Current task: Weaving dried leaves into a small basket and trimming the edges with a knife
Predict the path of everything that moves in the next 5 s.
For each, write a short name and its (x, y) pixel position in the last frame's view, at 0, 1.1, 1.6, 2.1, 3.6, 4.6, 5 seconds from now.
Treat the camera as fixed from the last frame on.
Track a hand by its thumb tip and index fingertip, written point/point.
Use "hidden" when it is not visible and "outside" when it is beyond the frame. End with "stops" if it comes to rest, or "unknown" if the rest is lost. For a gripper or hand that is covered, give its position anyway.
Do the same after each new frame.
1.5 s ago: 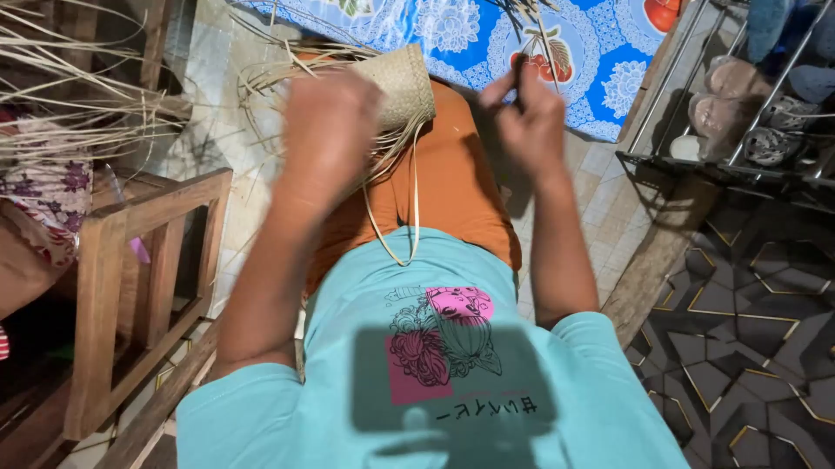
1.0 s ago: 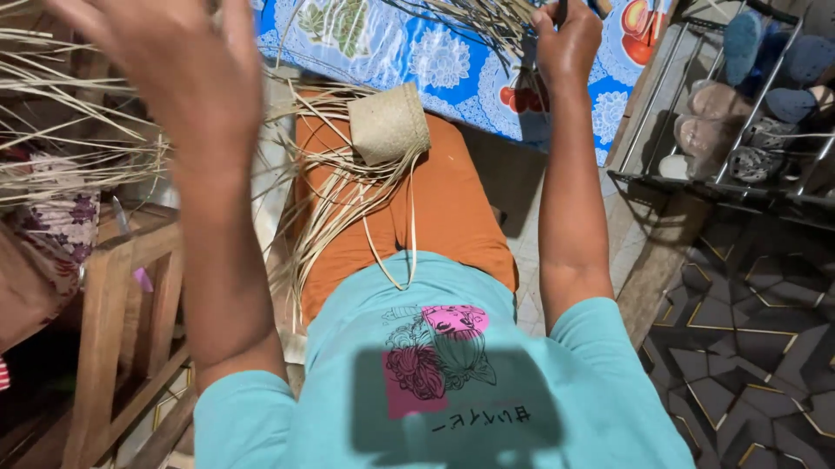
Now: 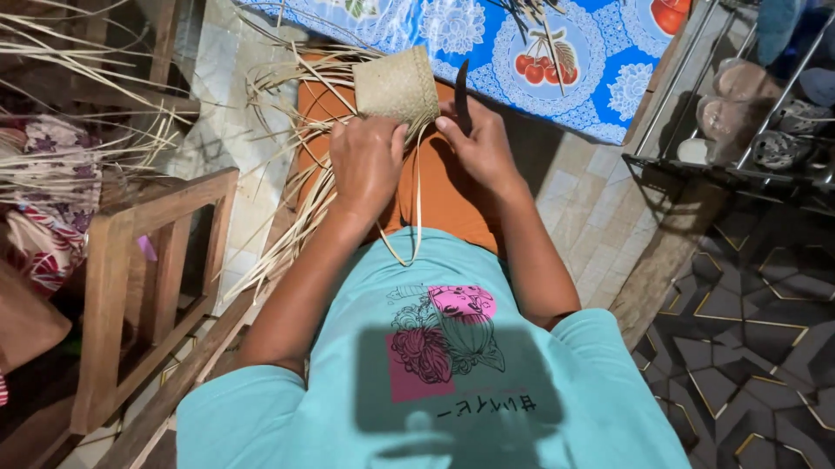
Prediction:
small woven leaf basket: (395, 87) (405, 107) (400, 108) (401, 104) (388, 85) stops
dark-bladed knife: (461, 96) (455, 110) (450, 114) (431, 134) (421, 111) stops
left hand: (405, 131)/(398, 133) (416, 140)/(410, 143) (413, 137)/(414, 150) (420, 137)/(426, 151) (404, 116)/(415, 123) stops
right hand: (438, 119)/(436, 107) (435, 136)/(434, 129) (432, 136)/(431, 129) (433, 165)/(435, 154) (425, 139)/(423, 126) (423, 137)/(424, 133) (422, 139)/(422, 139)

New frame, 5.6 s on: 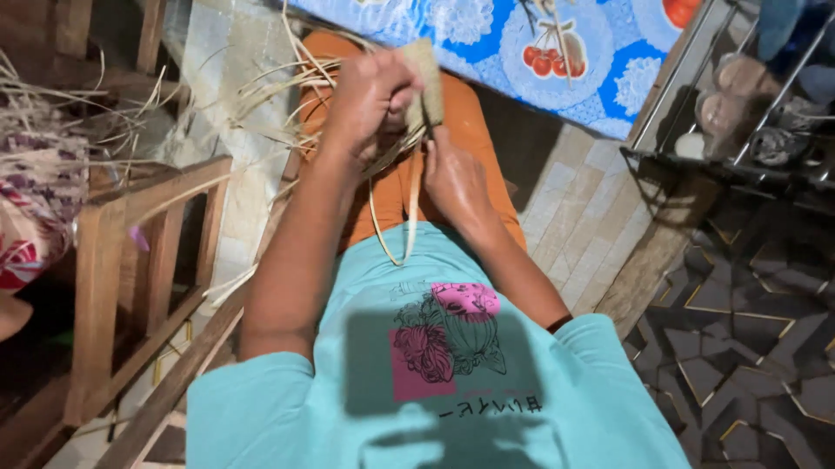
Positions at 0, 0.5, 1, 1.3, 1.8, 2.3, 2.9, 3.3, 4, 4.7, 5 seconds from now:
small woven leaf basket: (412, 78) (400, 90) (400, 90) (400, 90) (400, 90) (398, 85) (401, 75) stops
dark-bladed knife: (427, 120) (485, 160) (578, 26) outside outside (481, 93) (463, 88) (467, 86) (436, 109) stops
left hand: (416, 77)/(410, 90) (441, 174)/(425, 183) (337, 13)/(354, 32) outside (367, 94)/(364, 98) (403, 120)/(391, 139) (414, 116)/(408, 122) (422, 108)/(427, 127) (422, 113)/(426, 126) stops
right hand: (428, 146)/(432, 139) (447, 168)/(441, 163) (558, 44)/(549, 46) outside outside (450, 113)/(454, 99) (439, 111)/(443, 102) (452, 109)/(454, 98) (438, 137)/(439, 128) stops

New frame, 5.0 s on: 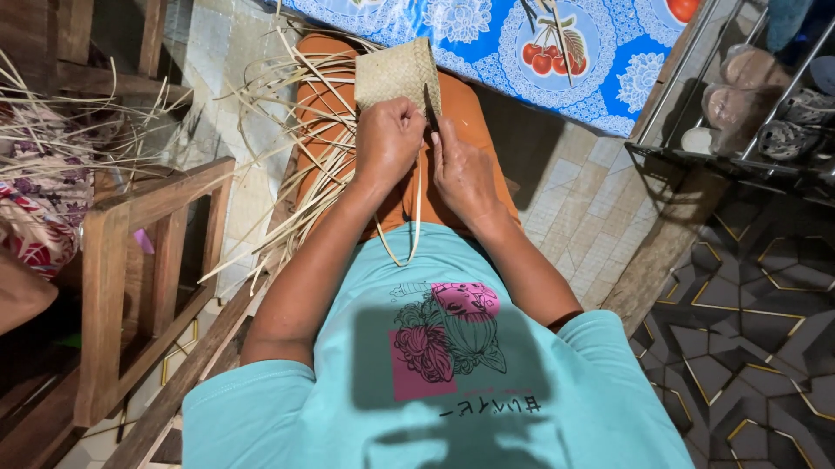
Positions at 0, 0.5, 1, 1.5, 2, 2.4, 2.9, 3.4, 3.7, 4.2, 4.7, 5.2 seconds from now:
dark-bladed knife: (429, 108) (430, 108) (432, 108) (431, 107) (430, 107) (429, 107) (425, 105) (482, 151) (489, 153) (603, 47) outside (519, 68)
left hand: (417, 116)/(421, 130) (417, 112)/(419, 126) (417, 114)/(419, 127) (417, 114)/(420, 127) (415, 113)/(418, 127) (416, 112)/(420, 123) (413, 111)/(423, 117) (409, 114)/(416, 120) (440, 163)/(431, 173) (365, 24)/(374, 21) unknown
right hand: (434, 136)/(434, 133) (435, 135)/(433, 128) (435, 136)/(433, 134) (434, 136)/(432, 134) (434, 136)/(432, 136) (432, 135)/(432, 136) (427, 135)/(428, 140) (459, 152)/(469, 113) (445, 161)/(443, 152) (560, 48)/(560, 55) outside (482, 86)/(485, 76)

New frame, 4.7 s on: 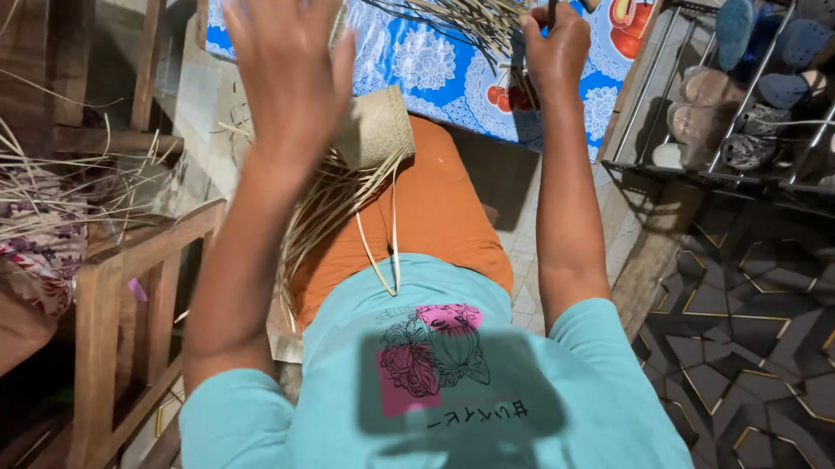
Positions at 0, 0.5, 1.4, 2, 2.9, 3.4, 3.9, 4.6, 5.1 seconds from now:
dark-bladed knife: (551, 13) (478, 112) (419, 142) (434, 125) (397, 143) (397, 142) (393, 139) (395, 159) (449, 188)
right hand: (528, 15)/(531, 20) (447, 130)/(449, 120) (420, 155)/(408, 132) (424, 150)/(425, 145) (404, 170)/(401, 158) (403, 169)/(401, 158) (399, 170)/(401, 165) (402, 178)/(401, 162) (413, 197)/(408, 188)

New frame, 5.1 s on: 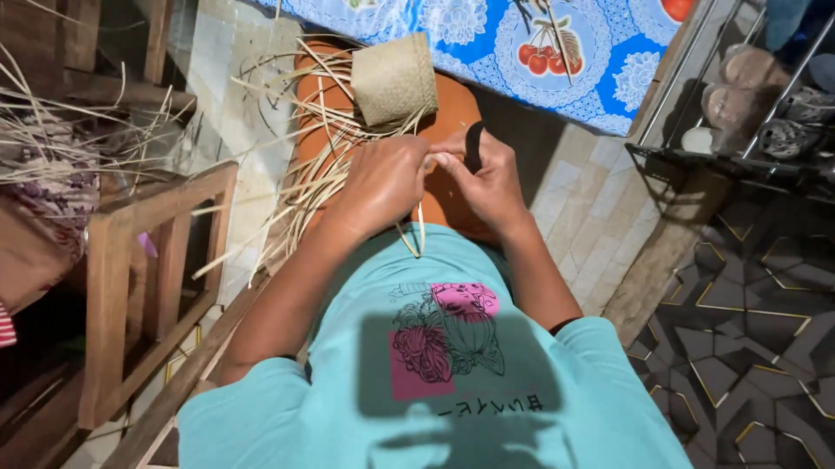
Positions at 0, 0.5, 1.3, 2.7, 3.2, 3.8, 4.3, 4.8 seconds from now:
small woven leaf basket: (394, 79) (394, 79) (394, 79) (320, 122) (399, 94) stops
dark-bladed knife: (472, 147) outside (511, 68) (430, 68) (458, 73) (444, 87) stops
left hand: (421, 161)/(419, 170) (311, 5)/(314, 4) (388, 115)/(385, 130) (349, 215)/(365, 222) (372, 113)/(373, 123) (394, 126)/(384, 168) (404, 129)/(389, 141) (401, 133)/(392, 138)
right hand: (433, 156)/(428, 145) (573, 3)/(573, 12) (477, 87)/(479, 71) (410, 126)/(392, 118) (438, 96)/(442, 102) (428, 107)/(423, 103) (433, 109)/(432, 111) (432, 108)/(425, 101)

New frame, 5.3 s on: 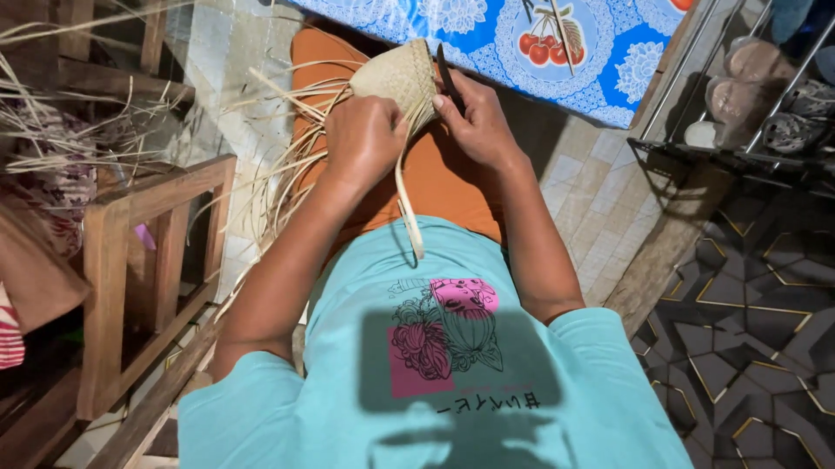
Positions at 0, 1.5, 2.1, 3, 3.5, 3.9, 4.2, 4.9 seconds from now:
small woven leaf basket: (395, 81) (386, 87) (387, 83) (388, 68) (384, 62) stops
dark-bladed knife: (449, 79) (430, 74) (438, 67) (433, 74) (441, 59) (420, 89) stops
left hand: (400, 124)/(393, 135) (378, 156)/(368, 158) (302, 179)/(299, 177) (414, 87)/(417, 113) (401, 85)/(411, 110) (398, 93)/(409, 114) stops
right hand: (433, 97)/(421, 71) (424, 93)/(421, 91) (429, 82)/(429, 88) (432, 88)/(439, 92) (443, 88)/(439, 97) (425, 116)/(428, 112) stops

